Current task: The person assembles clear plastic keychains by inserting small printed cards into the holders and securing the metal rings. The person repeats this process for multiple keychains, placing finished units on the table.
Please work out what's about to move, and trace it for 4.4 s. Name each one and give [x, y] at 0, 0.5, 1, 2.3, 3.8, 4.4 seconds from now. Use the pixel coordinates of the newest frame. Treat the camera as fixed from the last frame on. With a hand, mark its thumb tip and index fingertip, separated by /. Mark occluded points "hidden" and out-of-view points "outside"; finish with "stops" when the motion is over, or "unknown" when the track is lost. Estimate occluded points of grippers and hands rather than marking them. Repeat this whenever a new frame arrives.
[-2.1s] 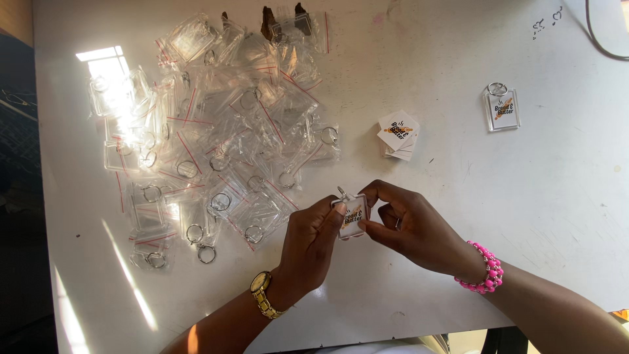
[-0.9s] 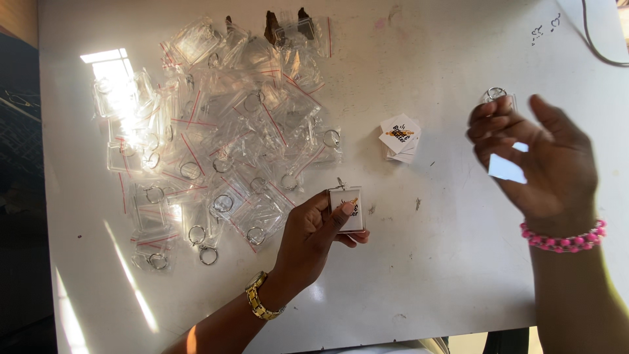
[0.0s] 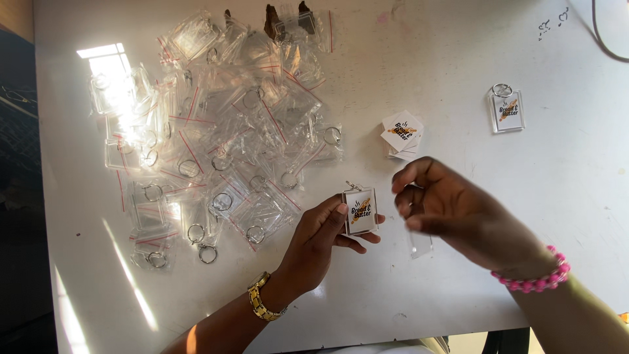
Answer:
clear keychain with printed card: [360, 210] [371, 223] [368, 221] [362, 215] [363, 215] [365, 221]
clear plastic keychain cover: [420, 239] [377, 225] [377, 220] [366, 215] [365, 215] hidden
left hand: [345, 203]/[372, 206] [356, 214]/[385, 218] [354, 215]/[381, 218] [345, 205]/[369, 226] [346, 207]/[374, 220] [364, 231]/[378, 220]
right hand: [408, 227]/[399, 190] [368, 222]/[388, 213] [371, 216]/[376, 206] [367, 223]/[378, 213] [370, 217]/[376, 208] [370, 220]/[374, 213]

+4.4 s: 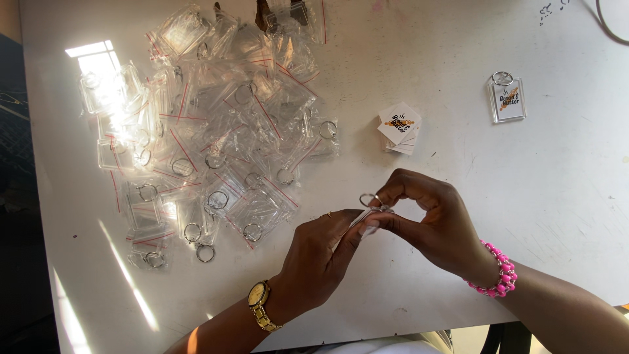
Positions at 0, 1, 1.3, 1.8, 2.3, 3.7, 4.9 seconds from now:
clear keychain with printed card: [364, 216] [363, 216] [350, 199] [377, 202] [361, 200] [363, 198] [371, 210]
left hand: [363, 227]/[378, 215] [348, 223]/[355, 211] [348, 202]/[347, 202] [368, 223]/[360, 217] [351, 219]/[342, 216] [352, 209]/[347, 205] [336, 193]/[334, 202]
right hand: [368, 216]/[373, 209] [360, 220]/[380, 216] [352, 228]/[371, 203] [376, 212]/[385, 205] [377, 210]/[365, 212] [372, 193]/[367, 193] [376, 202]/[369, 203]

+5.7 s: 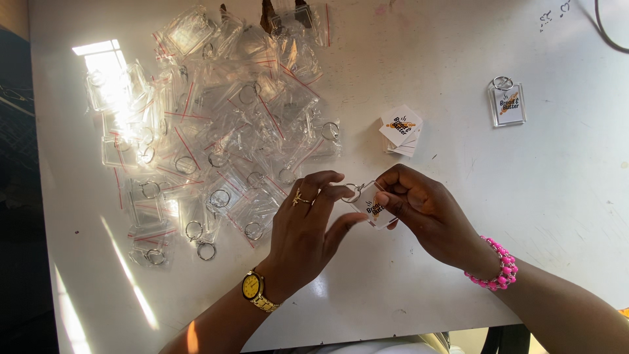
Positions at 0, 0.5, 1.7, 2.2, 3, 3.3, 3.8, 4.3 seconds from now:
clear keychain with printed card: [375, 206] [379, 209] [380, 205] [366, 203] [539, 93] [546, 102] [535, 104] [522, 95]
left hand: [365, 212]/[348, 197] [354, 211]/[343, 211] [333, 204]/[342, 208] [322, 184]/[324, 186] [335, 193]/[336, 191] stops
right hand: [382, 194]/[371, 198] [382, 200]/[378, 190] [390, 196]/[382, 187] [378, 214]/[376, 198] [540, 103]/[562, 94] [548, 110]/[564, 107] [492, 139]/[549, 74] [498, 119]/[547, 67]

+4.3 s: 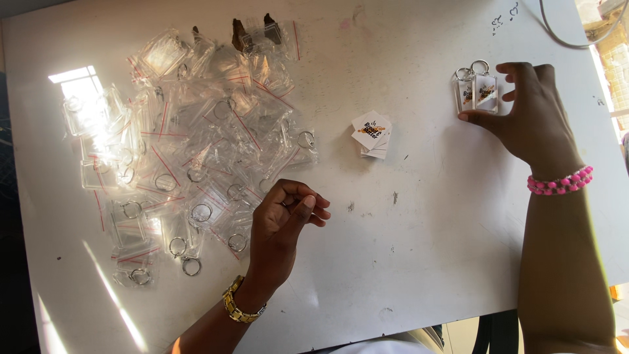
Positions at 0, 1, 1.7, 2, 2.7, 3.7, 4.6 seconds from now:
clear keychain holder with metal ring: hidden hidden hidden [309, 200] [344, 198] [344, 230] [349, 229]
small clear zip bag: hidden hidden hidden [308, 201] [334, 194] [345, 232] [351, 232]
left hand: [311, 198]/[313, 198] [236, 163]/[230, 163] [274, 214]/[265, 205] [303, 204]/[305, 205] [301, 197]/[301, 189] [343, 225]/[349, 224] [328, 224]/[351, 210]
right hand: [462, 118]/[501, 68] [346, 210]/[344, 211] [345, 212]/[340, 212] [332, 236]/[322, 212] [359, 193]/[354, 187] [335, 223]/[335, 220] [357, 220]/[357, 223]

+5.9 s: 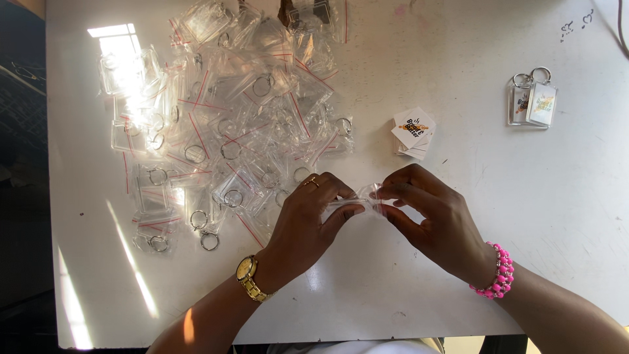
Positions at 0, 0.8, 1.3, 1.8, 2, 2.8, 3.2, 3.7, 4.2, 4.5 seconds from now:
clear keychain holder with metal ring: [354, 204] [382, 187] [419, 158] [407, 171] [402, 173] [373, 206] [369, 209] [346, 189] [321, 184] [331, 189]
small clear zip bag: [358, 203] [379, 187] [347, 178] [247, 125] [258, 115] stops
clear plastic keychain cover: hidden hidden hidden hidden hidden hidden [376, 210] [397, 197] [382, 196] [388, 198]
left hand: [357, 204]/[352, 203] [342, 190]/[345, 196] [307, 172]/[312, 179] [225, 138]/[206, 136] [211, 151]/[173, 146] [374, 231]/[377, 178] [377, 228]/[377, 191] [339, 191]/[351, 160] [302, 166]/[321, 145] [326, 181]/[328, 145]
right hand: [382, 206]/[379, 201] [406, 182]/[400, 188] [445, 152]/[439, 153] [434, 161]/[426, 167] [429, 162]/[423, 170] [382, 210]/[371, 186] [377, 209]/[373, 189] [385, 203]/[379, 187] [383, 202]/[382, 187] [425, 151]/[431, 144]

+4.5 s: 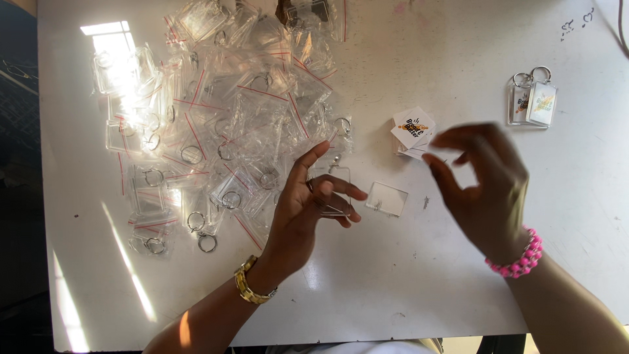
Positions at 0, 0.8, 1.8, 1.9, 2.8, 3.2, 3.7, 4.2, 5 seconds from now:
clear keychain holder with metal ring: [330, 191] [341, 198] [339, 195] [338, 195] [338, 194] [342, 194] [364, 202] [370, 208] [372, 208]
small printed logo card: [413, 128] [416, 129] [418, 128] [417, 130] [432, 135] [473, 139] [385, 205] [372, 214] [373, 211]
left hand: [326, 183]/[327, 146] [342, 189]/[353, 181] [337, 188]/[346, 179] [337, 187]/[347, 178] [338, 186]/[343, 180] [342, 187]/[346, 179] [353, 227]/[375, 184] [357, 234]/[380, 186] [365, 227]/[383, 187]
right hand: [425, 152]/[431, 146] [431, 125]/[445, 127] [413, 140]/[434, 111] [412, 141]/[433, 111] [445, 126]/[453, 127] [486, 115]/[495, 126] [396, 198]/[386, 192] [381, 210]/[383, 201] [378, 205]/[381, 198]

